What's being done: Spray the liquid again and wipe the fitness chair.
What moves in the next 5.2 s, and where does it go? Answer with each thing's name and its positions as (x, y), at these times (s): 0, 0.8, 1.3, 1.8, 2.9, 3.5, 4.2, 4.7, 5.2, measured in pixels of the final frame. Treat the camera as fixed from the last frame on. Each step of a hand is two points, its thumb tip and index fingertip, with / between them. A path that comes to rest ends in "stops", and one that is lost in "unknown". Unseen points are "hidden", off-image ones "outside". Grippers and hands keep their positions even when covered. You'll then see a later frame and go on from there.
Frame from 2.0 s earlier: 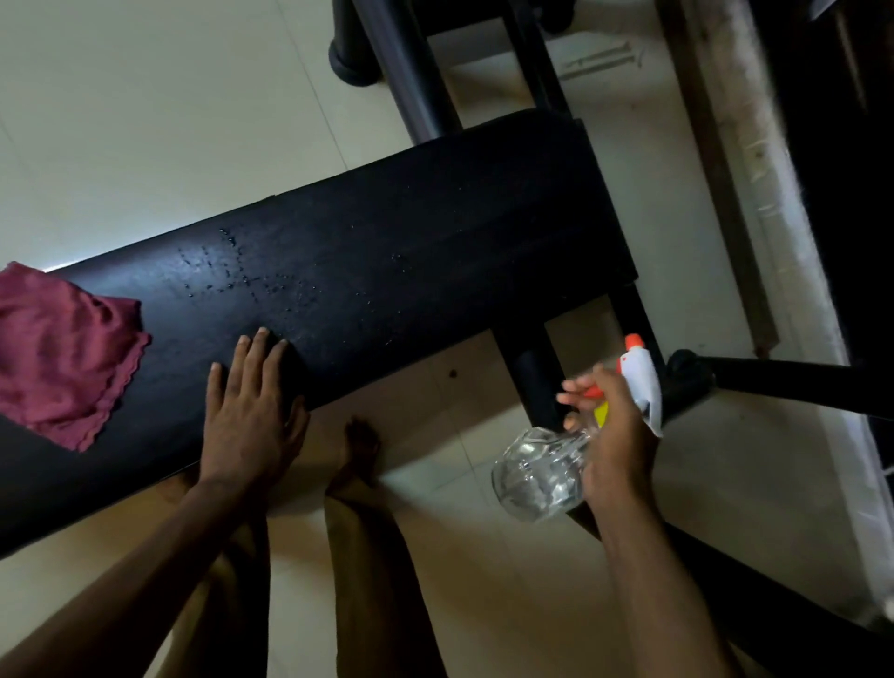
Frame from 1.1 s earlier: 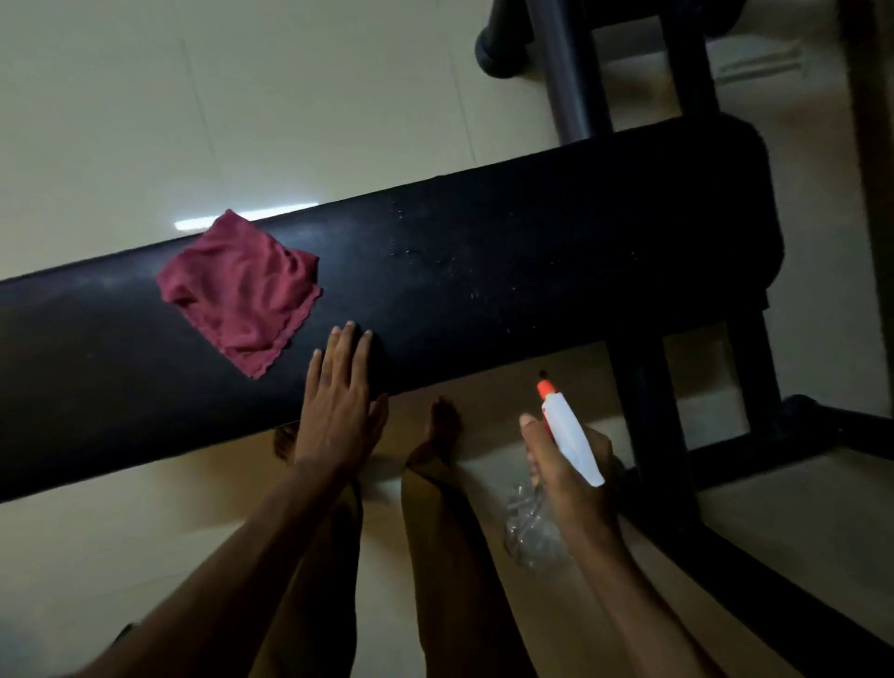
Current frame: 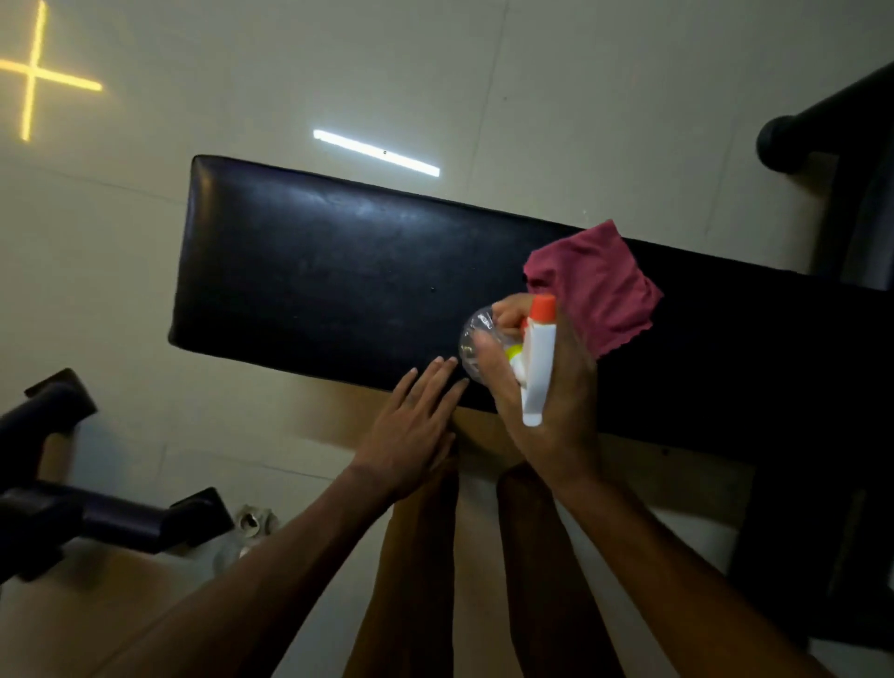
clear spray bottle with white and red trigger: (511, 354) (530, 316) stops
pink cloth towel: (598, 284) (598, 284) (590, 307) (721, 329) outside outside outside outside outside
left hand: (456, 432)/(460, 378) (466, 428)/(474, 377) (530, 431)/(552, 378) (594, 369)/(593, 314) (788, 347)/(795, 295) (838, 373)/(850, 321) (849, 378)/(850, 322) (847, 374)/(853, 321) (854, 380)/(851, 322)
right hand: (484, 339)/(505, 325) (544, 309)/(596, 249) (621, 300)/(645, 264) (660, 346)/(689, 287) outside outside unknown

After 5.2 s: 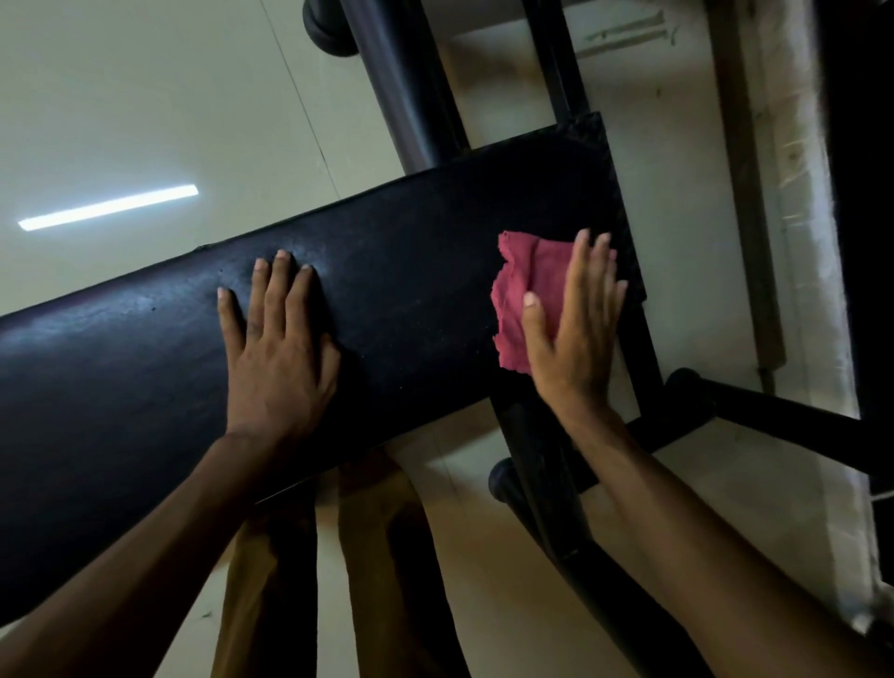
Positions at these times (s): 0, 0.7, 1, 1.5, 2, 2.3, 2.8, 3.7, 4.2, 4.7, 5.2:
pink cloth towel: (542, 296) (567, 284) (495, 336) (511, 325) (466, 313) (330, 384) (261, 409) (286, 369) (177, 312) (7, 414) outside
left hand: (331, 336)/(299, 266) (331, 335)/(300, 266) (331, 331)/(303, 265) (326, 332)/(302, 265) (188, 383)/(160, 313) (81, 447)/(16, 380) (58, 465)/outside (56, 457)/(5, 402) (53, 461)/outside outside outside
right hand: (529, 291)/(585, 240) (571, 271)/(599, 237) (492, 329)/(538, 311) (508, 320)/(553, 306) (468, 296)/(513, 275) (303, 401)/(284, 340) (232, 415)/(238, 350) (263, 372)/(247, 312) (137, 327)/(124, 265) outside outside

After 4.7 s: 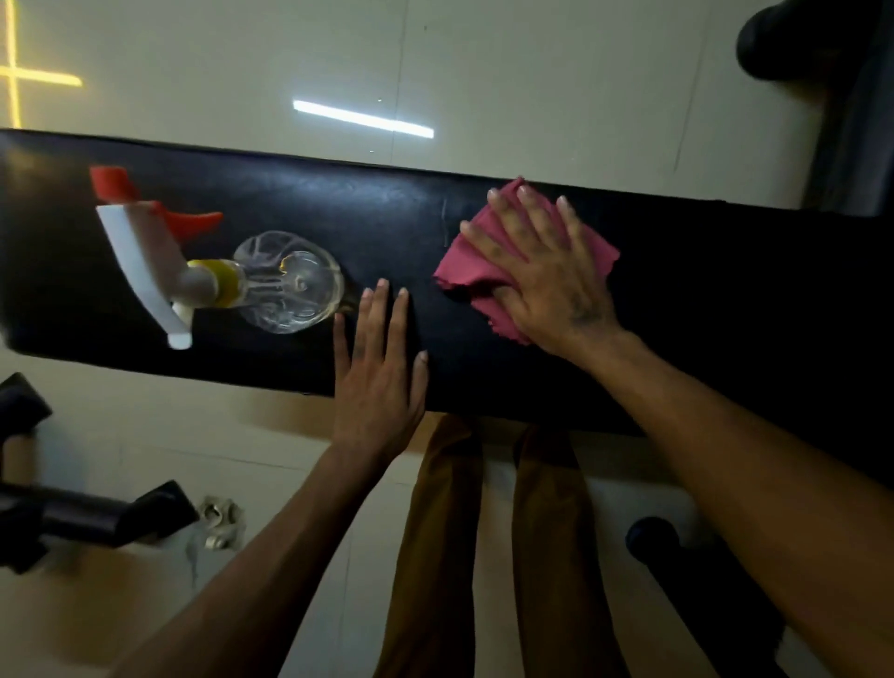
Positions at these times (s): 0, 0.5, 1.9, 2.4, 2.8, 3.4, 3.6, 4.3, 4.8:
pink cloth towel: (520, 260) (496, 263) (496, 365) (550, 370) (645, 381) (551, 373) (617, 382) (770, 256) (628, 228)
left hand: (419, 350)/(394, 292) (406, 347)/(388, 293) (400, 378)/(374, 314) (400, 382)/(377, 311) (453, 406)/(449, 340) (455, 386)/(449, 316) (453, 375)/(450, 315) (461, 380)/(449, 315) (429, 391)/(435, 321)
right hand: (480, 285)/(468, 224) (454, 297)/(451, 233) (455, 359)/(493, 312) (525, 370)/(550, 316) (645, 374)/(692, 378) (525, 365)/(592, 355) (627, 380)/(680, 357) (761, 238)/(807, 207) (611, 211)/(644, 169)

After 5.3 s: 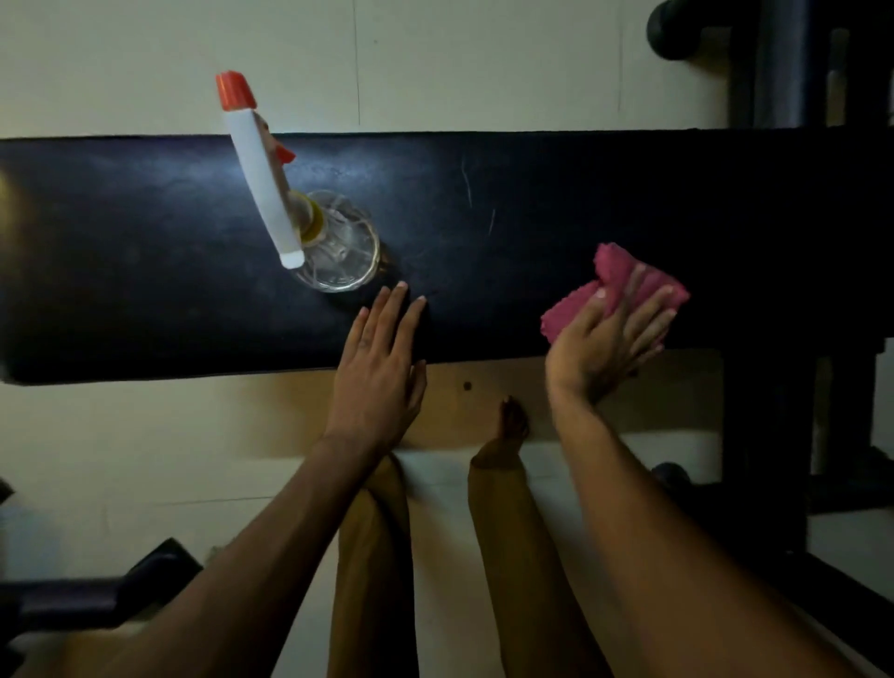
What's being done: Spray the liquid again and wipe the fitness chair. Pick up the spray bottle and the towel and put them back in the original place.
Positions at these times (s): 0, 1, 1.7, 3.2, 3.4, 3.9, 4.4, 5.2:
pink cloth towel: (612, 296) (525, 245) (450, 246) (470, 275) (467, 249) (453, 286) (461, 254) (472, 260)
left hand: (420, 358)/(412, 294) (400, 373)/(386, 309) (318, 370)/(288, 308) (311, 344)/(268, 285) (311, 344)/(269, 285) (308, 346)/(264, 283) (323, 291)/(266, 211) (326, 242)/(303, 179)
right hand: (604, 293)/(647, 270) (478, 234)/(506, 186) (412, 258)/(411, 197) (439, 274)/(474, 222) (447, 266)/(451, 200) (433, 305)/(434, 239) (468, 237)/(512, 203) (472, 241)/(496, 202)

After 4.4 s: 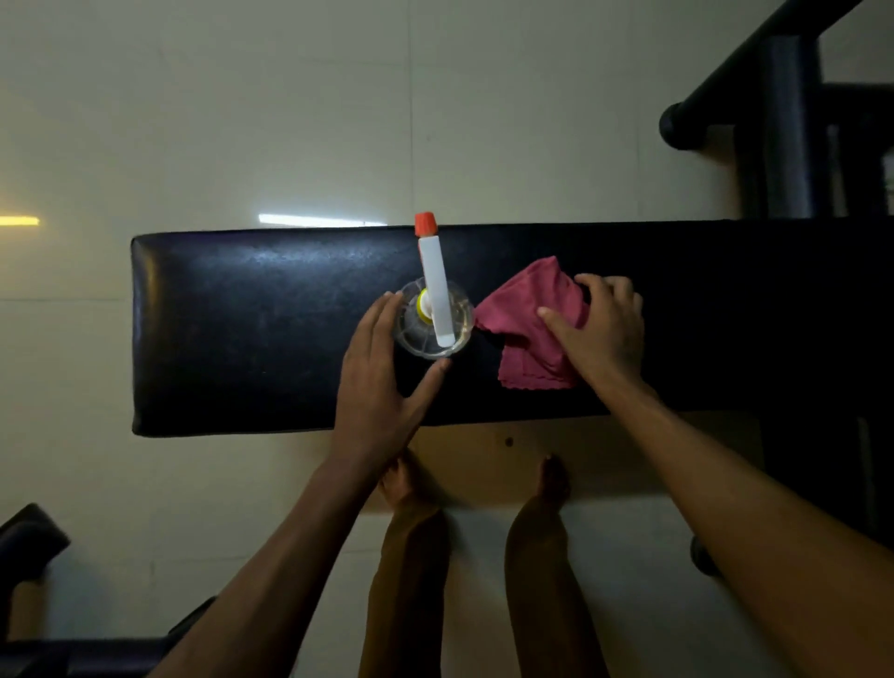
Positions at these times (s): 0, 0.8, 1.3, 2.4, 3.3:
clear spray bottle with white and red trigger: (433, 305) (436, 302) (286, 353) hidden outside
pink cloth towel: (536, 324) (552, 331) (699, 311) hidden outside
left hand: (442, 360)/(396, 295) (447, 320)/(445, 275) (395, 367)/(296, 285) unknown
right hand: (545, 311)/(580, 283) (553, 316)/(573, 284) (697, 287)/(740, 190) unknown

